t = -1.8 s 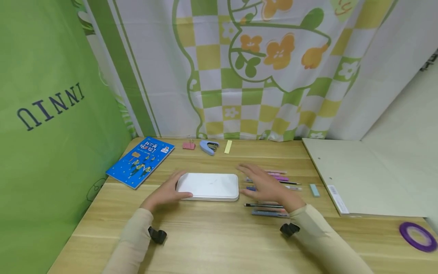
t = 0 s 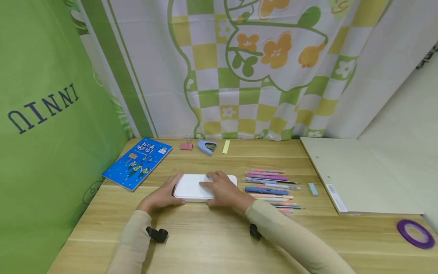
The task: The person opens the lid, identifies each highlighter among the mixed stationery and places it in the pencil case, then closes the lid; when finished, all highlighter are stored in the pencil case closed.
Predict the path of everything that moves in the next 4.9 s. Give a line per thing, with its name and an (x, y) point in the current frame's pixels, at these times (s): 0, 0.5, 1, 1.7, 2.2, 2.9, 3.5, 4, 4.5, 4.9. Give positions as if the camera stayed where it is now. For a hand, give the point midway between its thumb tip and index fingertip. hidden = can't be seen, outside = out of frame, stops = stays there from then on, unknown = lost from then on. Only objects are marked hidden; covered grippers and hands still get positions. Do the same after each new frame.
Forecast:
white pencil case: (205, 188) (205, 188) (204, 188) (206, 181) (207, 177) stops
coral highlighter: (269, 171) (269, 171) (269, 171) (269, 171) (269, 171) (269, 171) (269, 171) (269, 169) (254, 165) (220, 180)
right hand: (207, 191) (207, 191) (206, 190) (225, 161) (237, 153) (264, 154) (276, 168) (277, 169) (264, 164) (229, 177)

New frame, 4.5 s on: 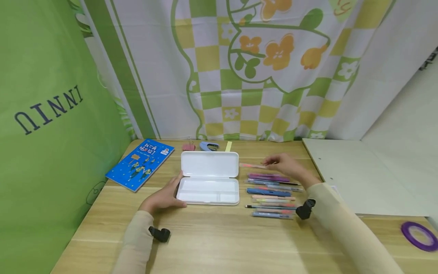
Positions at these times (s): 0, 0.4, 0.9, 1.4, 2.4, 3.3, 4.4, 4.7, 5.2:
coral highlighter: (256, 166) (222, 181) (212, 189) stops
pink highlighter: (266, 176) (266, 176) (266, 176) (266, 176) (265, 175) (254, 170) (213, 187) stops
right hand: (266, 165) (232, 178) (219, 186) (225, 180) (270, 171) (258, 168) (220, 185) (219, 182) (245, 169)

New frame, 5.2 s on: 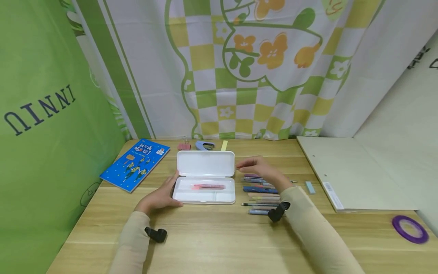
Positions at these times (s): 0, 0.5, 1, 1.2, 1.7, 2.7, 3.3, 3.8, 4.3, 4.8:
blue highlighter: (258, 180) (258, 180) (257, 180) (255, 180) (254, 181) (221, 180) (212, 183) stops
right hand: (241, 167) (264, 176) (263, 178) (261, 179) (259, 180) (226, 179) (215, 179) (217, 179) (240, 170) (271, 178)

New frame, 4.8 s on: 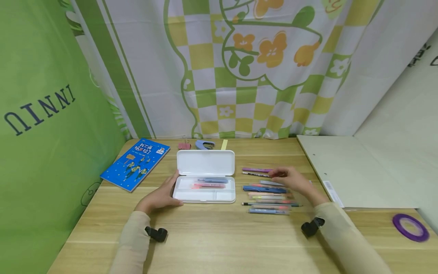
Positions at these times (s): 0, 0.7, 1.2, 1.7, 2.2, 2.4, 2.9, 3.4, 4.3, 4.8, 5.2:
pale grey highlighter: (276, 183) (276, 184) (271, 180) (227, 178) (209, 179) stops
orange highlighter: (266, 186) (266, 186) (266, 186) (266, 186) (266, 186) (266, 186) (266, 186) (266, 186) (267, 185) (263, 178) (234, 179)
right hand: (271, 177) (276, 181) (271, 178) (235, 179) (213, 177) (212, 177) (218, 174) (249, 173) (271, 183) (269, 177) (242, 178)

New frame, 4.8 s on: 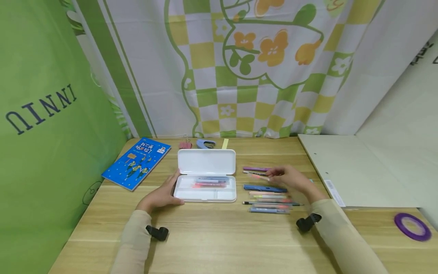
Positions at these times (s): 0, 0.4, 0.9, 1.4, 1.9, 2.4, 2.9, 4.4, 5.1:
orange highlighter: (264, 177) (235, 179) (198, 187) (197, 194) (197, 194) (197, 196) (198, 192) stops
peach highlighter: (267, 193) (267, 193) (267, 193) (267, 193) (267, 193) (267, 193) hidden (261, 190) (214, 179)
right hand: (269, 176) (243, 177) (205, 186) (204, 190) (209, 188) (207, 191) (241, 185) (266, 189) (221, 178)

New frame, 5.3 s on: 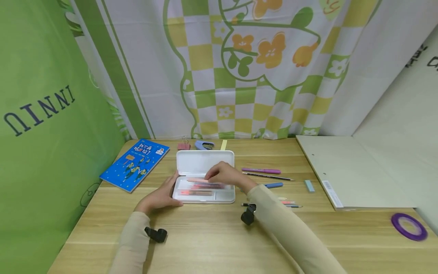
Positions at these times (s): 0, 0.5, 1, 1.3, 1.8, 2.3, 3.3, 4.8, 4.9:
yellow highlighter: (268, 198) (268, 198) (268, 198) (268, 198) (268, 198) (268, 198) (203, 191) (199, 197) (199, 197)
right hand: (211, 180) (207, 183) (216, 176) (243, 181) (273, 193) (276, 195) (214, 188) (245, 186) (255, 187)

